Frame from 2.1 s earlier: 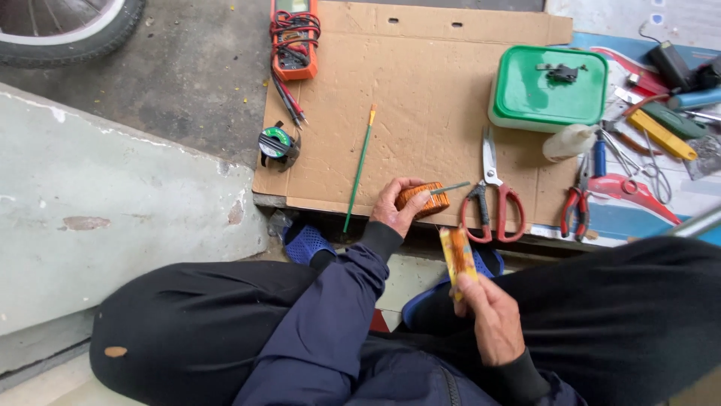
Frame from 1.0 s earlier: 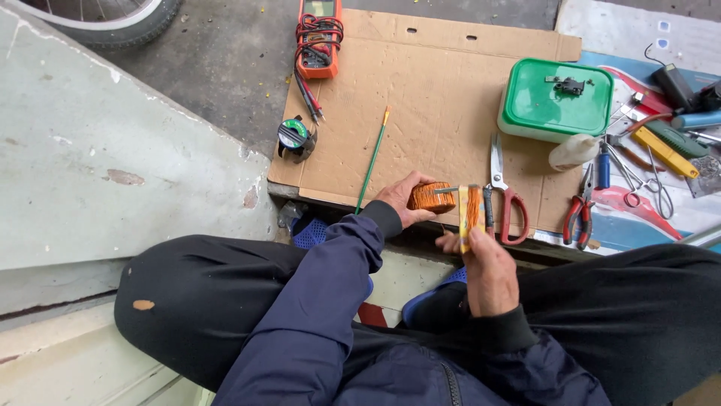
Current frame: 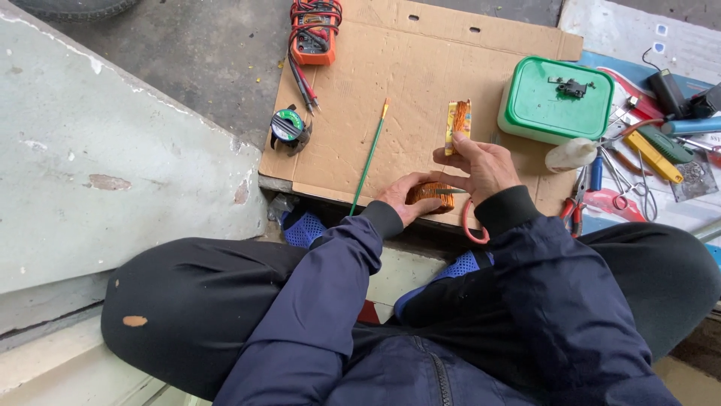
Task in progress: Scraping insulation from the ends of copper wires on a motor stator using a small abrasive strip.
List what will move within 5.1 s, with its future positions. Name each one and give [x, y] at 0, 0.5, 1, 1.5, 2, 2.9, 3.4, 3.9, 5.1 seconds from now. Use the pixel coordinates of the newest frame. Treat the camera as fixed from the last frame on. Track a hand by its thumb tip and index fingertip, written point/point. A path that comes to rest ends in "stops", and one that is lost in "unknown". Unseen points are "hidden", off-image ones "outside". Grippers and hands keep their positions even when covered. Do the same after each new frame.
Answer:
copper-wound ring stator: [431, 197] [430, 187] [427, 181] [425, 181] [424, 179] [432, 168] [440, 173] [444, 173] [463, 186]
yellow strip wrapped with copper wire: [458, 127] [436, 126] [441, 140] [449, 137] [443, 147] [428, 206] [428, 211] [435, 229] [453, 225]
left hand: [444, 204]/[439, 181] [444, 189]/[438, 177] [440, 188]/[434, 177] [440, 189]/[435, 177] [436, 188]/[430, 176] [437, 177]/[415, 155] [444, 179]/[434, 169] [443, 177]/[434, 167] [439, 204]/[441, 166]
right hand: [457, 132]/[447, 146] [437, 124]/[439, 139] [444, 132]/[452, 120] [442, 149]/[446, 135] [437, 143]/[444, 148] [434, 164]/[424, 167] [423, 205]/[423, 210] [432, 234]/[426, 230] [447, 228]/[447, 252]

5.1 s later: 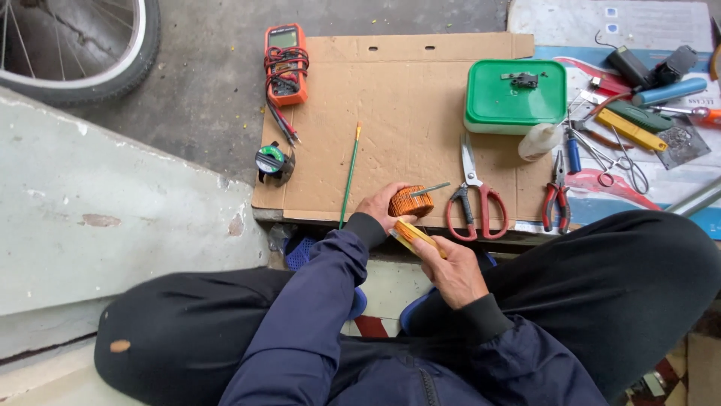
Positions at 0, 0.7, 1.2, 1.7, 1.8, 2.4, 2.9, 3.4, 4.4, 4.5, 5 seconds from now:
copper-wound ring stator: [411, 202] [428, 156] [409, 179] [391, 185] [391, 185] [391, 185] [410, 181] [416, 191] [417, 201] stops
yellow strip wrapped with copper wire: [418, 239] [417, 216] [414, 214] [418, 217] [418, 215] [424, 213] [431, 215] [405, 225] [424, 181] [427, 176] [407, 177]
left hand: [413, 221]/[410, 186] [416, 190]/[416, 149] [407, 205]/[400, 159] [316, 160]/[333, 182] [310, 169]/[328, 191] [277, 167]/[288, 161] [414, 214]/[404, 160] [425, 212]/[414, 172] [428, 216]/[415, 189] stops
right hand: [412, 243]/[417, 265] [425, 218]/[419, 224] [421, 218]/[415, 234] [431, 215]/[419, 232] [432, 214]/[421, 227] [440, 210]/[430, 221] [446, 212]/[438, 223] [416, 224]/[410, 249] [437, 176]/[436, 204] [438, 170]/[437, 192] [417, 163]/[410, 159]

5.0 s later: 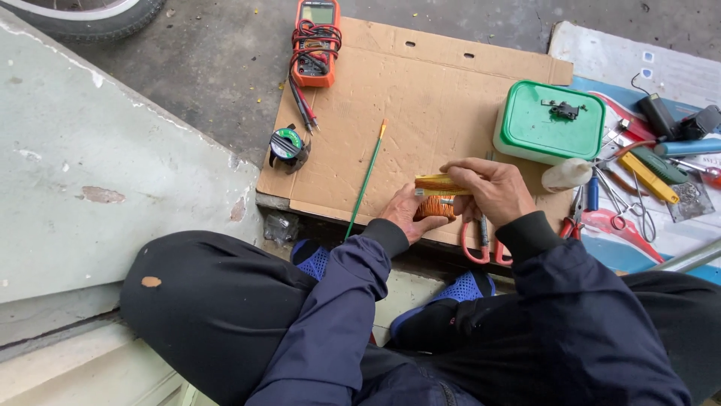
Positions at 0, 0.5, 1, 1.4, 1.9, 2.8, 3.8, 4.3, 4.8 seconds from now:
yellow strip wrapped with copper wire: [442, 184] [440, 164] [448, 170] [437, 170] [433, 180] hidden [437, 230] [438, 239] [442, 227]
left hand: [449, 220]/[434, 196] [449, 223]/[443, 193] [450, 216]/[445, 188] [451, 210]/[431, 189] [453, 218]/[431, 196] [456, 214]/[434, 193] [454, 210]/[431, 192] [454, 212]/[449, 185] [454, 207]/[443, 185]
right hand: [456, 172]/[447, 165] [443, 172]/[447, 168] [452, 173]/[445, 168] [438, 166]/[426, 160] [421, 174]/[423, 168] [432, 162]/[431, 189] [445, 222]/[439, 229] [439, 224]/[433, 229] [438, 220]/[435, 237]

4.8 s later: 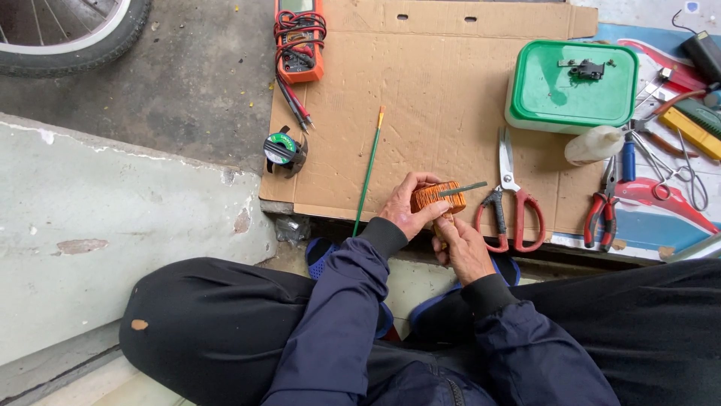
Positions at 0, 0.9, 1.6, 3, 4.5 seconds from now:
yellow strip wrapped with copper wire: [444, 223] [447, 232] [450, 241] [466, 244] [472, 222]
left hand: [452, 203]/[441, 179] [449, 205]/[436, 185] [448, 222]/[437, 189] [449, 214]/[441, 188] [444, 230]/[442, 186]
right hand: [440, 216]/[438, 234] [445, 232]/[445, 252] [449, 238]/[444, 251] [474, 248]/[472, 238] [446, 235]/[449, 235]

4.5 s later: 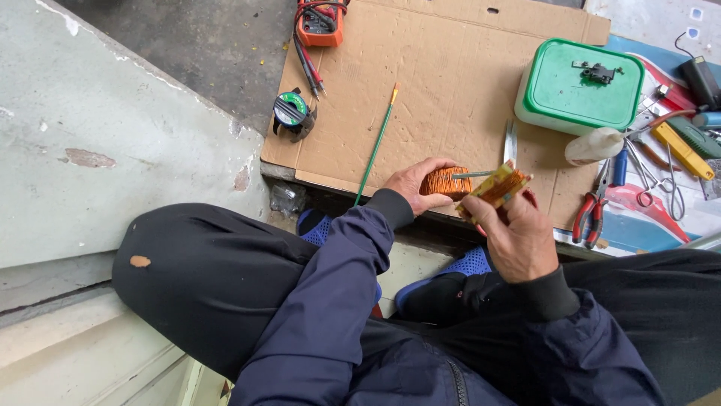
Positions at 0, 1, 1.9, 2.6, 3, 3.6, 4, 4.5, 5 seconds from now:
yellow strip wrapped with copper wire: [493, 191] [477, 111] [457, 117] [446, 140] [441, 142] [448, 158] [438, 198] [441, 226] [448, 217]
left hand: [453, 206]/[455, 164] [461, 193]/[453, 164] [453, 174]/[448, 156] [455, 170]/[432, 150] [458, 169]/[428, 138] [458, 169]/[434, 142] [455, 174]/[437, 141] [459, 169]/[447, 155] [460, 170]/[452, 154]
right hand: [466, 201]/[469, 202] [457, 124]/[464, 130] [446, 117]/[473, 80] [444, 131]/[446, 118] [440, 129]/[437, 121] [462, 127]/[447, 129] [448, 194]/[447, 199] [440, 233]/[435, 237] [440, 226]/[439, 234]

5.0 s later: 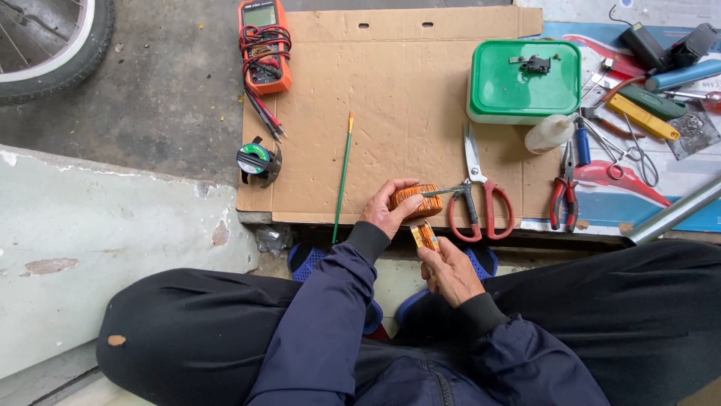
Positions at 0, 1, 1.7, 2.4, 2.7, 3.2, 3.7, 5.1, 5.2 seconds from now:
yellow strip wrapped with copper wire: [426, 241] [450, 264] [453, 270] [427, 275] [424, 172] [421, 163] [418, 159] [417, 163] [415, 167]
left hand: [426, 197]/[418, 182] [425, 216]/[422, 188] [419, 228]/[424, 186] [424, 228]/[427, 187] [423, 229]/[421, 187] [428, 213]/[424, 188] [423, 204]/[421, 188] [417, 202]/[414, 188] [415, 202]/[412, 188]
right hand: [419, 252]/[421, 259] [442, 271]/[441, 285] [441, 280]/[446, 296] [420, 289]/[431, 292] [413, 188]/[428, 215] [410, 168]/[417, 178] [413, 160]/[419, 170] [408, 167]/[413, 165] [405, 173]/[410, 148]

